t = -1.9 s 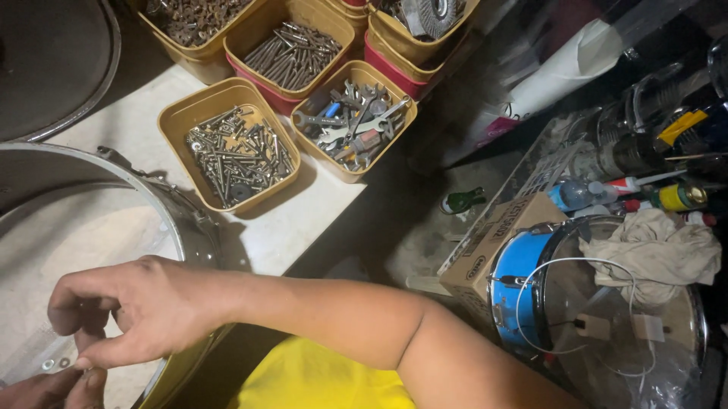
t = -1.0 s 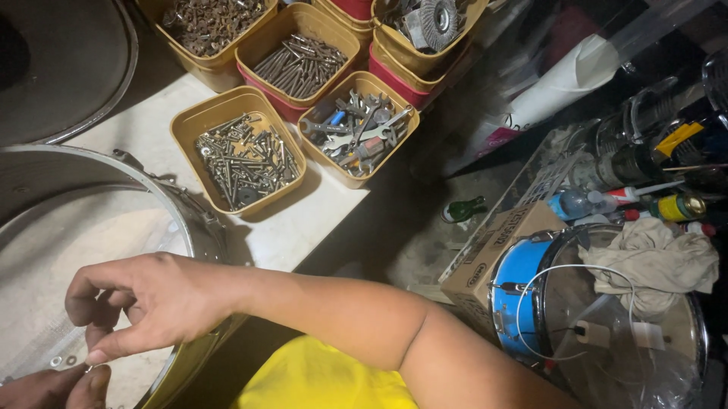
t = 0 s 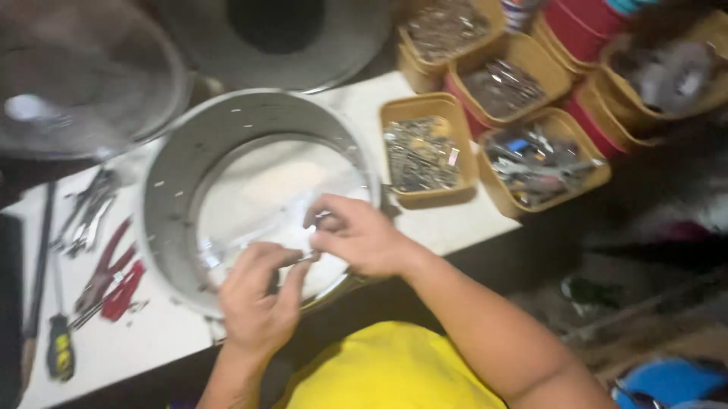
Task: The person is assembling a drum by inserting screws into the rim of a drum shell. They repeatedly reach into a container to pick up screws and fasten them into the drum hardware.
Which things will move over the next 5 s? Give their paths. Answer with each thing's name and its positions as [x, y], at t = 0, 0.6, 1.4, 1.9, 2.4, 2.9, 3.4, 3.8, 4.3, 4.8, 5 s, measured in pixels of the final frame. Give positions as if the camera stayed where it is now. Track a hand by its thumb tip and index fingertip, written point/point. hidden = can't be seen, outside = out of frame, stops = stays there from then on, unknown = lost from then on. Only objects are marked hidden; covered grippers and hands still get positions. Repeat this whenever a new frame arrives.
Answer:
small metal drum lug with screw: [305, 259] [291, 265] [286, 265] [290, 263] [292, 261] [270, 275] [266, 279] [264, 279] [262, 277] [262, 271] [262, 269]
left hand: [305, 260]/[299, 254] [295, 263]/[292, 260] [294, 264]/[290, 259] [286, 257]/[290, 266] [282, 255]/[287, 270] [282, 260]/[285, 269] [278, 261]/[282, 272] [277, 259]/[281, 274] [275, 256]/[280, 270] [274, 251]/[287, 270] [279, 248]/[287, 268]
right hand: [313, 240]/[308, 229] [302, 247]/[309, 255] [305, 247]/[309, 254] [303, 258]/[308, 256] [309, 261]/[309, 250] [453, 150]/[450, 143] [418, 137]/[415, 142] [451, 124]/[446, 133] [432, 102]/[427, 103] [422, 141]/[418, 141] [417, 141]/[413, 143]

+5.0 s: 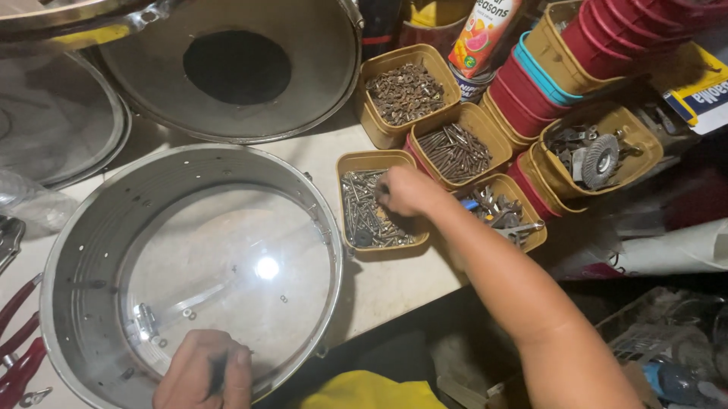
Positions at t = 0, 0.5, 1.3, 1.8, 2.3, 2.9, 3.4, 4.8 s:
left hand: [240, 345]/[248, 364] [239, 346]/[245, 366] [236, 349]/[241, 364] [233, 349]/[241, 368] [240, 346]/[246, 356] [250, 354]/[246, 355] [250, 361]/[245, 360] [251, 367]/[236, 345]
right hand: [381, 202]/[376, 202] [398, 213]/[390, 214] [387, 222]/[386, 213] [383, 226]/[391, 223] [388, 195]/[386, 187] [388, 221]/[385, 210] [383, 225]/[389, 213] [378, 232]/[390, 225]

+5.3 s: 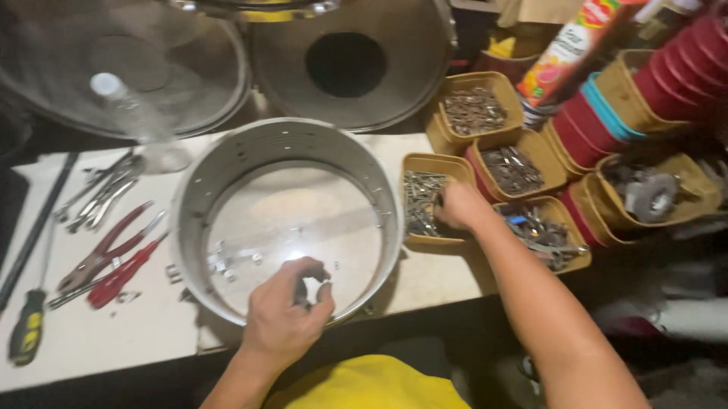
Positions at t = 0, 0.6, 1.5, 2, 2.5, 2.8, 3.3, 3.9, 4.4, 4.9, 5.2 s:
yellow tub of silver screws: [432, 202] [432, 202] [432, 202] [434, 192] [439, 185] [444, 214] [450, 244] stops
small metal drum lug with screw: [304, 293] [304, 290] [296, 293] [294, 294] [288, 299] [293, 296] [306, 285] [303, 287] [306, 286] [307, 289] [310, 292]
left hand: [323, 287]/[322, 271] [322, 284]/[326, 275] [316, 288]/[319, 281] [314, 287]/[316, 284] [312, 297]/[313, 290] [316, 292]/[316, 285] [326, 278]/[324, 272] [322, 273]/[320, 267] [324, 271]/[322, 265] [323, 276]/[321, 270] [327, 278]/[327, 273]
right hand: [438, 210]/[441, 209] [459, 191]/[443, 188] [463, 190]/[449, 185] [433, 206]/[419, 200] [470, 191]/[450, 181] [462, 275]/[449, 252] [445, 277]/[423, 277] [444, 271]/[429, 269] [444, 272]/[429, 268] [434, 276]/[431, 272] [433, 278]/[423, 267]

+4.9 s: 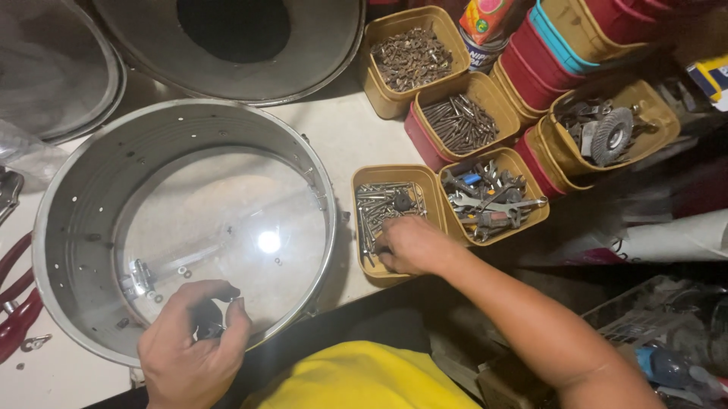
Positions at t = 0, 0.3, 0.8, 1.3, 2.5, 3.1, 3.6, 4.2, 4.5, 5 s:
small metal drum lug with screw: [210, 320] [213, 325] [205, 328] [210, 332] [169, 337] [174, 330] [178, 331] [178, 333] [181, 334] [182, 325]
small silver nut: hidden hidden hidden [363, 217] [243, 277] [236, 282] [241, 284] [232, 285] [229, 285] [223, 286]
left hand: [232, 299]/[226, 294] [235, 301]/[231, 298] [227, 307]/[227, 302] [248, 311]/[239, 309] [205, 307]/[202, 300] [210, 302]/[211, 297] stops
right hand: [383, 258]/[380, 254] [382, 259]/[372, 248] [378, 255]/[387, 255] [361, 224]/[362, 214] [242, 285]/[236, 267] [235, 287]/[228, 274] [236, 277]/[242, 280] [231, 277]/[237, 286] [227, 277]/[236, 296] [225, 280]/[231, 281]

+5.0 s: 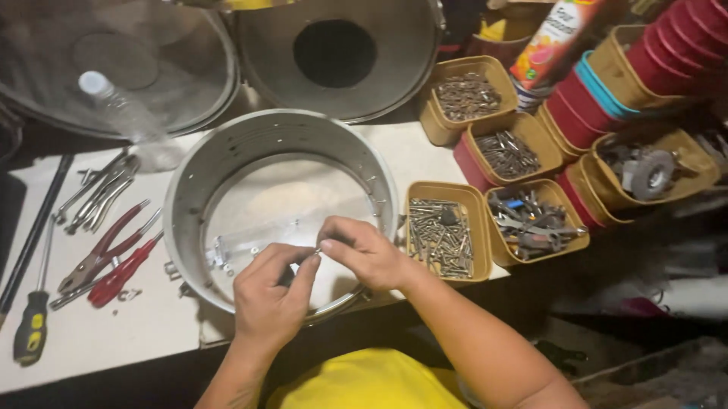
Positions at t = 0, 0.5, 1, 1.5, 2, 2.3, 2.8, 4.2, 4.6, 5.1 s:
small metal drum lug with screw: [290, 273] [292, 271] [294, 275] [294, 279] [303, 268] [305, 265] [309, 259] [296, 274] stops
left hand: [314, 258]/[314, 256] [312, 260]/[312, 262] [311, 260]/[315, 267] [315, 262]/[314, 256] [313, 259]/[316, 258] [309, 256]/[308, 267] [301, 251]/[306, 278] [317, 264]/[317, 270] stops
right hand: [323, 244]/[322, 249] [320, 252]/[322, 256] [320, 253]/[326, 262] [318, 253]/[332, 266] [324, 248]/[338, 260] [322, 249]/[325, 255] [327, 261]/[324, 252] [455, 250]/[459, 255] [452, 244]/[451, 233] [442, 254]/[451, 251]

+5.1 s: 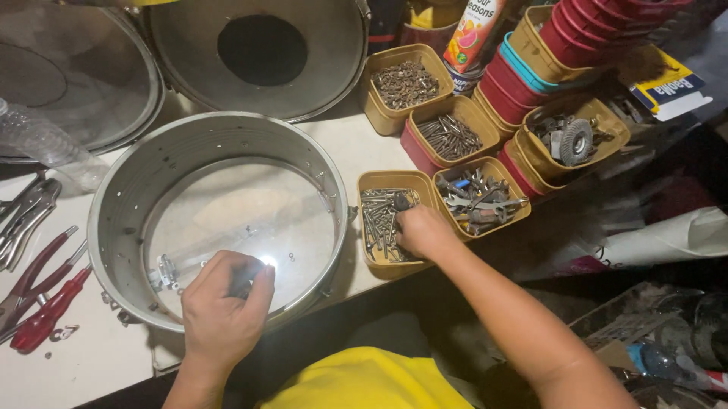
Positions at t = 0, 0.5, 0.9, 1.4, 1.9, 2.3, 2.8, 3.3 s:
small metal drum lug with screw: [242, 282] [243, 285] [239, 291] [238, 290] [240, 290] [243, 289] [270, 287] [257, 279]
small silver nut: hidden hidden hidden hidden hidden [359, 289] [295, 261] [282, 255]
left hand: [263, 268]/[261, 273] [263, 269]/[261, 274] [262, 271]/[260, 278] [261, 272]/[259, 280] [266, 273]/[262, 270] [265, 272]/[266, 270] [290, 272]/[290, 267] [267, 267]/[270, 257]
right hand: [398, 241]/[406, 236] [399, 238]/[407, 237] [400, 222]/[407, 222] [404, 239]/[407, 239] [386, 235]/[382, 229] [358, 292]/[374, 294] [291, 267]/[304, 260] [291, 259]/[282, 252]

